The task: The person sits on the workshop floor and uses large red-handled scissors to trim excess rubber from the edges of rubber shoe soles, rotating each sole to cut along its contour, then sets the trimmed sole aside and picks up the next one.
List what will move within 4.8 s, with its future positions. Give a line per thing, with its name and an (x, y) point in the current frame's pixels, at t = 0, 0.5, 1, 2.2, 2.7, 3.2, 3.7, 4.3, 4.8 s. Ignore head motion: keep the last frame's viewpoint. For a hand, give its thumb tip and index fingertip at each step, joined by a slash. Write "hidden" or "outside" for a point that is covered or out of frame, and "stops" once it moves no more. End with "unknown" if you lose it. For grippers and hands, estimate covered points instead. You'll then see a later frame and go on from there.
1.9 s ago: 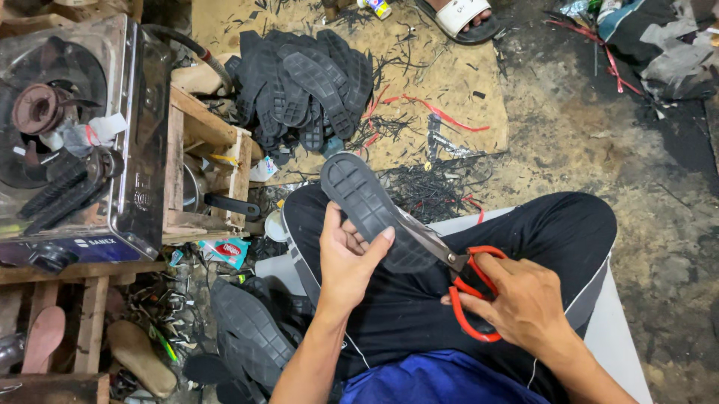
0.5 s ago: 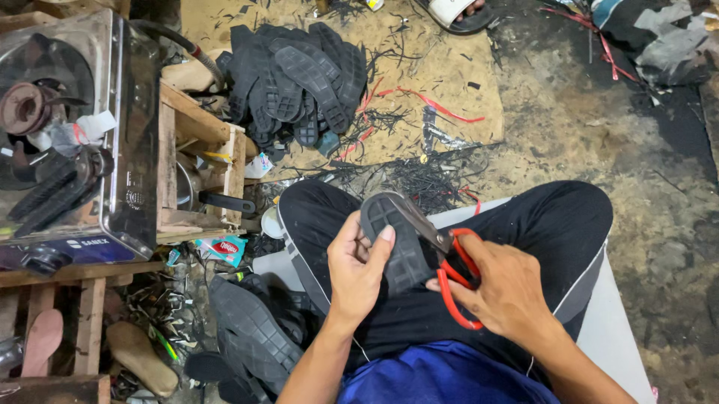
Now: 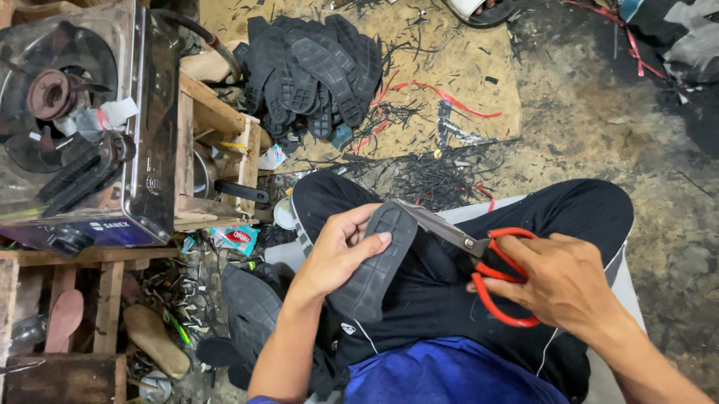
large red-handled scissors: (476, 251) (483, 252) (476, 253) (468, 241) (451, 236) (461, 255) (452, 248) stops
black rubber shoe sole: (374, 261) (370, 272) (373, 265) (333, 197) (334, 202) (342, 187) (360, 196) (358, 200) (366, 209)
left hand: (385, 237)/(397, 212) (388, 254)/(404, 233) (388, 247)/(403, 226) (372, 203)/(333, 180) (384, 209)/(346, 184) (377, 212)/(358, 181) (396, 228)/(378, 190) (378, 212)/(353, 185) (385, 221)/(362, 196)
right hand: (473, 287)/(504, 250) (487, 289)/(501, 240) (477, 292)/(497, 245) (450, 276)/(478, 240) (438, 267)/(472, 233) (457, 284)/(478, 250) (447, 280)/(470, 240) (445, 283)/(467, 244) (446, 277)/(463, 239)

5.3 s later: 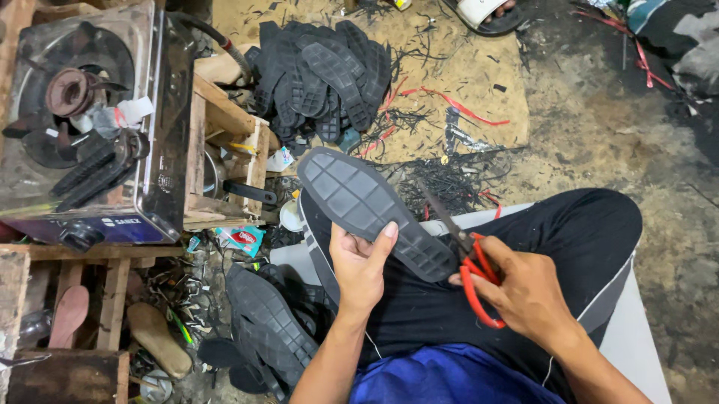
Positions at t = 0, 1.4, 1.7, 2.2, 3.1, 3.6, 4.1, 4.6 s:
large red-handled scissors: (466, 249) (460, 254) (454, 255) (462, 268) (552, 250) (577, 229) (557, 228) (503, 217)
black rubber shoe sole: (375, 213) (320, 208) (318, 214) (330, 229) (267, 316) stops
black rubber shoe sole: (340, 81) (340, 81) (340, 81) (340, 81) (340, 81) (340, 81) (340, 81) (382, 166)
left hand: (392, 228)/(369, 200) (357, 217)/(299, 190) (358, 222)/(301, 196) (345, 254)/(304, 219) (285, 320)/(259, 300) (330, 114)/(334, 105) (349, 63)/(334, 49) (393, 191)/(378, 138)
right hand: (452, 277)/(477, 255) (453, 282)/(473, 274) (444, 286)/(462, 262) (457, 297)/(464, 288) (545, 278)/(530, 265) (560, 232)/(552, 233) (538, 228)/(538, 228) (502, 231)/(485, 237)

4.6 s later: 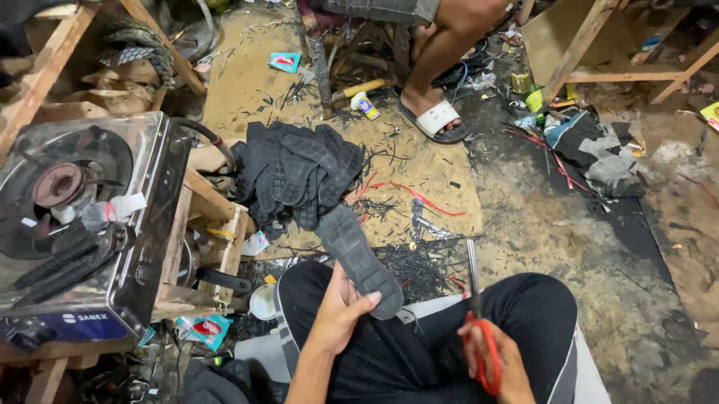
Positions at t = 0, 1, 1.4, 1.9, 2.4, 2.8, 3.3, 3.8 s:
large red-handled scissors: (476, 314) (449, 346) (443, 340) (443, 345) (439, 338) (442, 342) (443, 340) (446, 336)
black rubber shoe sole: (358, 260) (367, 283) (369, 292) (365, 302) (377, 315) (370, 322) (385, 341) (376, 345)
left hand: (376, 295)/(360, 241) (377, 292)/(361, 263) (381, 305)/(365, 275) (370, 304)/(365, 283) (386, 320)/(374, 287) (381, 325)/(373, 291) (394, 343)/(389, 304) (388, 350)/(387, 306)
right hand: (477, 329)/(461, 334) (443, 375)/(462, 339) (438, 365)/(456, 338) (440, 374)/(455, 343) (435, 370)/(456, 336) (440, 373)/(458, 340) stops

